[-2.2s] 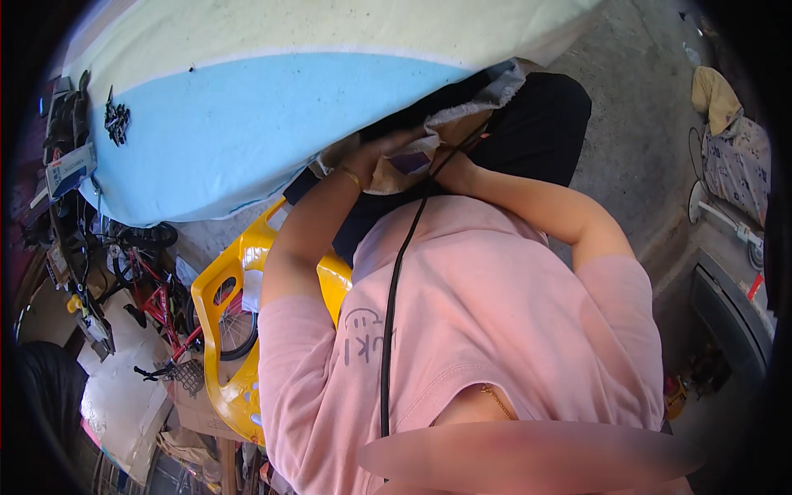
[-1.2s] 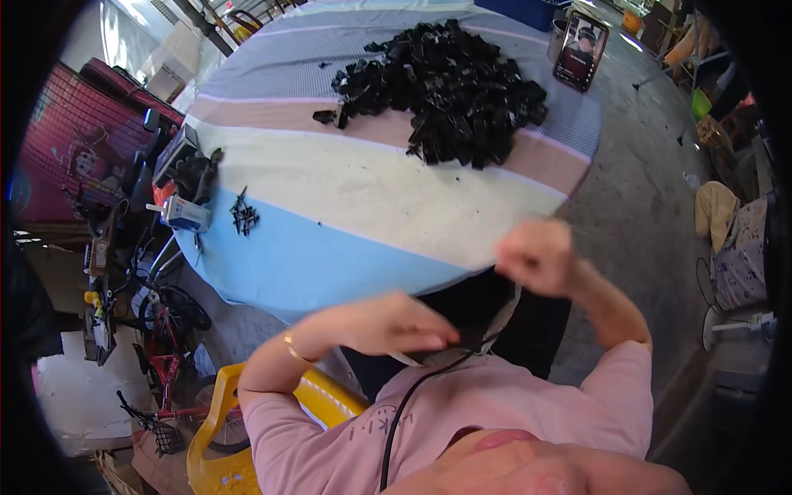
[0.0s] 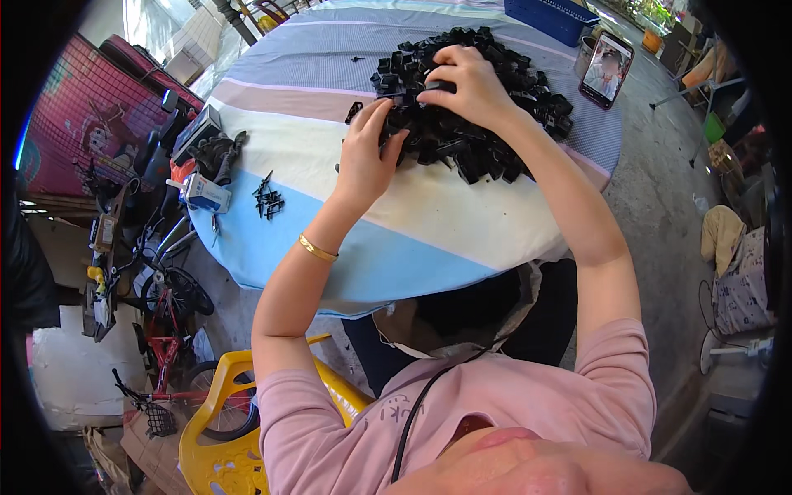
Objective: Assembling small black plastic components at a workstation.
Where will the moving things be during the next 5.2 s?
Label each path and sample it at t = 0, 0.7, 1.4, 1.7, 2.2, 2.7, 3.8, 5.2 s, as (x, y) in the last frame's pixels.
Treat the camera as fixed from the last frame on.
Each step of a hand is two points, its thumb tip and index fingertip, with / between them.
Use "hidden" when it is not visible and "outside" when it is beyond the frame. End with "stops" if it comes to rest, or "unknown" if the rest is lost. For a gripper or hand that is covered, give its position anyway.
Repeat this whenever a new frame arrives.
black plastic buckle: (396, 114) (390, 122) (383, 124) (393, 128) (430, 195) (435, 227) stops
left hand: (396, 133)/(385, 107) (394, 133)/(395, 113) (378, 142)/(372, 121) (388, 137)/(384, 116) (431, 213)/(437, 186) (397, 160)/(386, 136) unknown
right hand: (422, 99)/(428, 81) (410, 116)/(399, 107) (393, 136)/(399, 119) (395, 143)/(402, 120) (456, 169)/(451, 125) (618, 54)/(635, 59) (611, 77)/(629, 78) (588, 89)/(625, 84)

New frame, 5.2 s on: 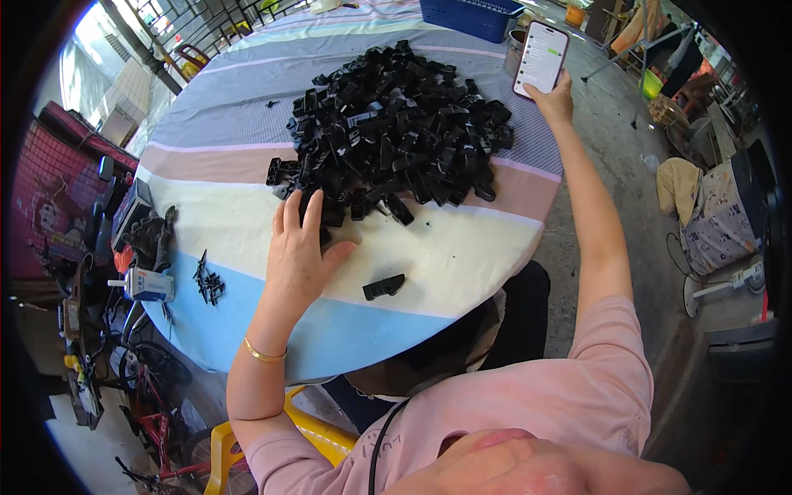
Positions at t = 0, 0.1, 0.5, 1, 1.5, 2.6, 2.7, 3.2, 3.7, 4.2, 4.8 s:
black plastic buckle: hidden hidden hidden hidden hidden hidden hidden (315, 204) (341, 130) (335, 150) (334, 166)
left hand: (345, 246)/(314, 193) (346, 245)/(315, 192) (346, 248)/(318, 193) (349, 247)/(319, 193) (352, 248)/(321, 193) (354, 248)/(322, 193) (352, 247)/(322, 193) (329, 211)/(311, 188) (342, 142)/(327, 132) (343, 170)/(330, 146) (320, 178)/(317, 150)
right hand: (525, 85)/(565, 71) (533, 83)/(571, 75) (551, 89)/(577, 82) (522, 51)/(573, 49) (517, 45)/(570, 43) (523, 49)/(568, 44) (522, 49)/(568, 44) (395, 87)/(387, 69) (360, 132)/(356, 114) (340, 148)/(331, 114) (336, 180)/(324, 133)

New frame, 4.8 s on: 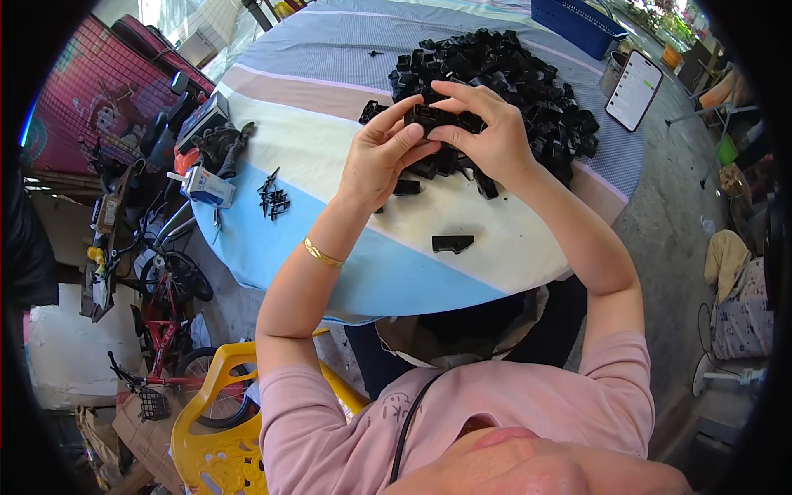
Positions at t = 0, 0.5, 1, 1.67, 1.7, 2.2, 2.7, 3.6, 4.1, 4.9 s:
black plastic buckle: (436, 119) (433, 157) (476, 229) stops
black plastic buckle: hidden hidden (403, 185) (415, 123) (416, 124) (416, 117) (407, 124) (433, 233) stops
black plastic buckle: hidden hidden hidden hidden hidden hidden hidden (420, 152) (395, 130) (414, 113)
left hand: (420, 126)/(421, 102) (443, 165)/(445, 131) (404, 196)/(398, 176) (405, 137)/(411, 119) (403, 133)/(410, 118) (410, 136)/(410, 114) (400, 121)/(394, 99) (429, 163)/(417, 149) (397, 115)/(395, 106) (402, 118)/(413, 107)
right hand: (434, 132)/(435, 86) (493, 63)/(494, 50) (431, 165)/(431, 150) (443, 125)/(438, 106) (439, 126)/(433, 103) (436, 135)/(426, 98) (425, 137)/(418, 105) (459, 135)/(457, 116) (452, 115)/(462, 98) (436, 131)/(442, 105)

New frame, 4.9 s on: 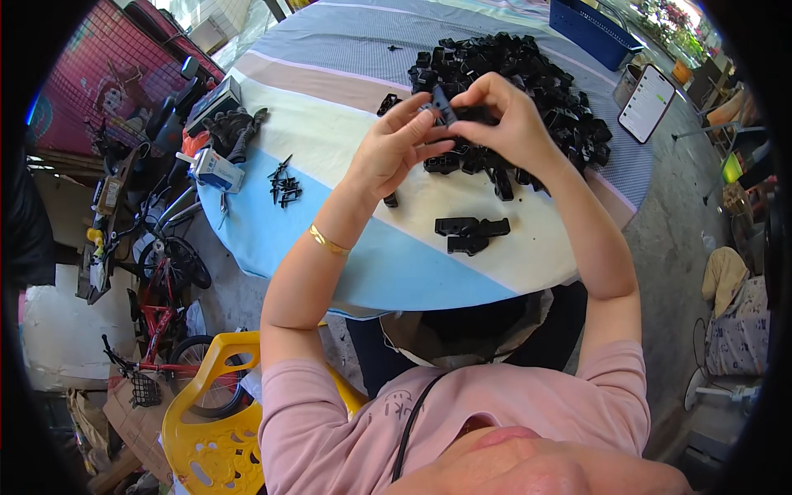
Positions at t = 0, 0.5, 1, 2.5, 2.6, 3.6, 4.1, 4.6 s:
black plastic buckle: (439, 109) (448, 107) (449, 118) (459, 220) stops
black plastic buckle: hidden hidden hidden (438, 111) (438, 111) (466, 211) stops
black plastic buckle: hidden hidden hidden hidden hidden (395, 156) (394, 156) (424, 142)
left hand: (426, 113)/(436, 103) (437, 126)/(434, 100) (427, 115)/(429, 97) (432, 128)/(426, 106) (432, 128)/(426, 107) (476, 222)/(477, 199) (391, 187)/(380, 152) (426, 141)/(419, 122)
right hand: (458, 128)/(466, 103) (451, 114)/(452, 99) (445, 126)/(450, 103) (450, 126)/(454, 105) (450, 126)/(455, 103) (669, 474)/(642, 447) (640, 485)/(617, 453) (513, 234)/(523, 209)

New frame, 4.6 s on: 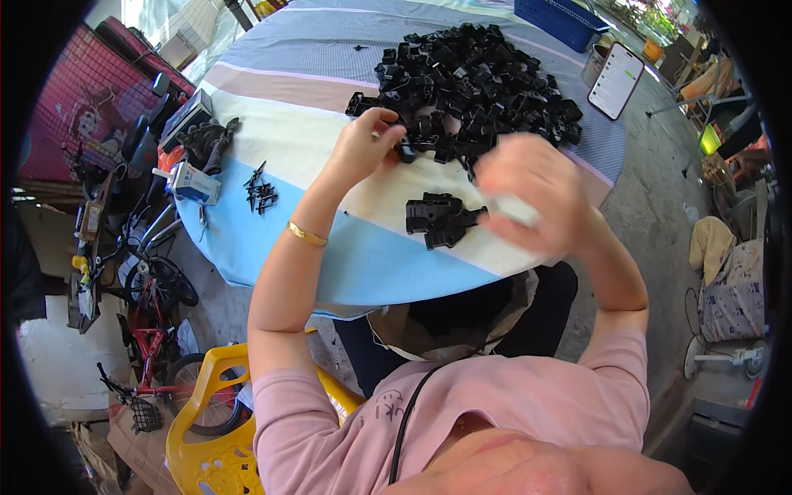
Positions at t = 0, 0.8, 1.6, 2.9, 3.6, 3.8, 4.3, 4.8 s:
black plastic buckle: (396, 136) (366, 108) (414, 127) (408, 197) stops
black plastic buckle: hidden hidden hidden (409, 111) (421, 122) (417, 140) (429, 199) (429, 199)
black plastic buckle: hidden hidden hidden hidden hidden hidden (393, 122) (381, 104)
left hand: (398, 135)/(390, 117) (375, 121)/(365, 110) (402, 122)/(413, 130) (388, 104)/(407, 110) (416, 127)/(415, 122) (426, 157)/(429, 139) (404, 140)/(401, 119) (373, 97)/(390, 97)
right hand: (490, 217)/(497, 192) (404, 153)/(410, 142) (411, 140)/(391, 102) (433, 113)/(437, 105) (423, 135)/(424, 111) (449, 96)/(440, 71) (472, 79)/(465, 66) (443, 71)/(434, 52)

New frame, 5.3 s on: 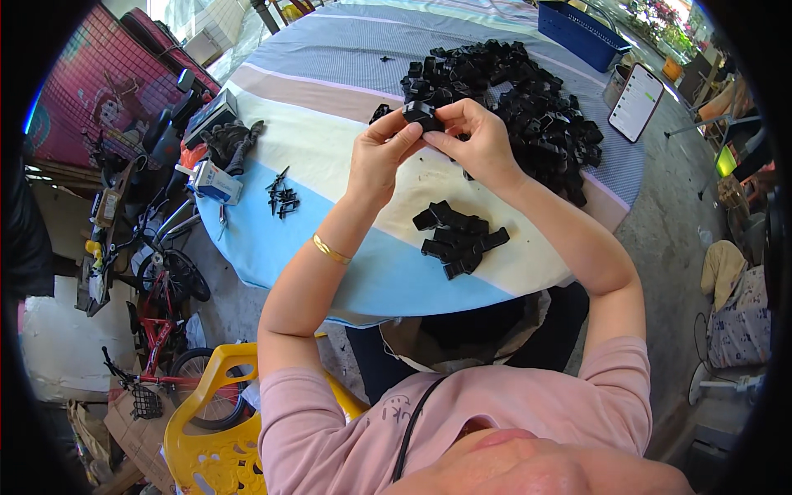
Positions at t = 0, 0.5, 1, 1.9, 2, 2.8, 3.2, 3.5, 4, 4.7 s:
black plastic buckle: (421, 116) (417, 128) (439, 201) stops
black plastic buckle: hidden hidden (390, 123) (418, 115) (418, 116) (465, 208) stops
black plastic buckle: hidden hidden hidden hidden hidden (384, 117) (383, 120) (406, 111) (418, 122) (422, 122)
left hand: (416, 126)/(419, 112) (419, 137)/(419, 127) (398, 132)/(393, 122) (414, 126)/(418, 118) (417, 127)/(417, 115) (441, 173)/(440, 162) (391, 127)/(385, 108) (393, 113)/(394, 94) (428, 132)/(420, 111) (396, 115)/(408, 102)
right hand: (427, 137)/(435, 115) (444, 115)/(448, 103) (510, 97)/(506, 90) (431, 128)/(432, 122) (433, 130)/(435, 122) (474, 73)/(458, 57) (480, 82)/(491, 72) (447, 100)/(445, 97) (430, 126)/(437, 125) (433, 140)/(440, 132)

